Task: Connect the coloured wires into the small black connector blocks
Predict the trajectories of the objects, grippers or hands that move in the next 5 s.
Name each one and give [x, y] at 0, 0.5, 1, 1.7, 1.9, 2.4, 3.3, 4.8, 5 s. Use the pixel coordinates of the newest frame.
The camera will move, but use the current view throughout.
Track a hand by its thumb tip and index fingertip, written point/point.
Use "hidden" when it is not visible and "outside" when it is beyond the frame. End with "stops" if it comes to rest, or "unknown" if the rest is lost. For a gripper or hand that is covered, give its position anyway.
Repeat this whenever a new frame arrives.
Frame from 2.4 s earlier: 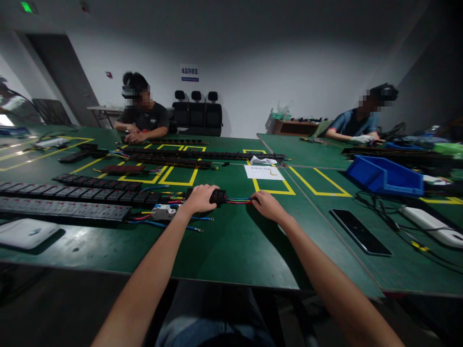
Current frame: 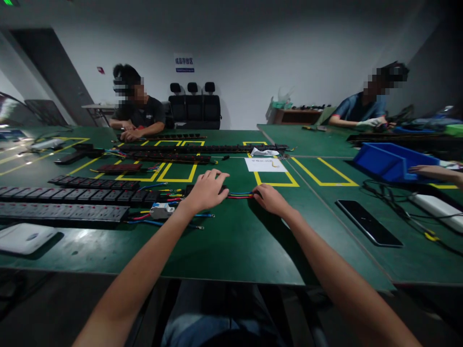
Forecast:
left hand: [228, 190]/[229, 177] [224, 192]/[220, 182] stops
right hand: [255, 195]/[253, 195] [262, 190]/[258, 190] [256, 196]/[255, 196] [257, 201]/[257, 206] [259, 202]/[259, 208] [259, 201]/[258, 205] [259, 198]/[256, 201] [259, 194]/[255, 193] [259, 197]/[254, 195]

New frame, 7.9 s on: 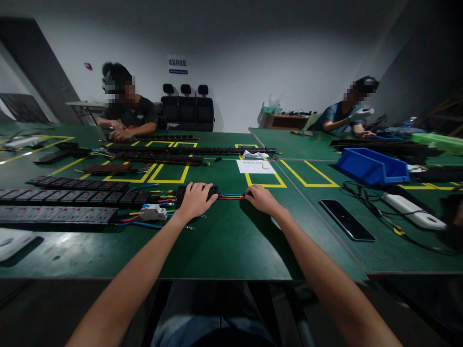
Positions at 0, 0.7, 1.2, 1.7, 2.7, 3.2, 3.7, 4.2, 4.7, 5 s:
right hand: [246, 196]/[246, 196] [247, 195]/[247, 196] [252, 189]/[246, 187] [248, 187]/[247, 186] [249, 188]/[245, 182] [249, 188]/[244, 177] [249, 188]/[245, 181] stops

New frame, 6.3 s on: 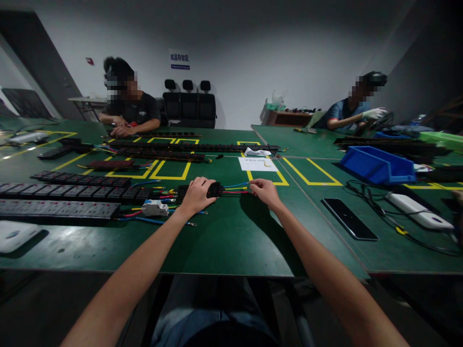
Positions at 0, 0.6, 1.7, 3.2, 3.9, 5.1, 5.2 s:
right hand: [252, 186]/[248, 184] [251, 189]/[247, 186] [247, 180]/[253, 192] [237, 193]/[231, 191] [238, 193]/[231, 195] [238, 192]/[234, 192] [238, 193]/[234, 192]

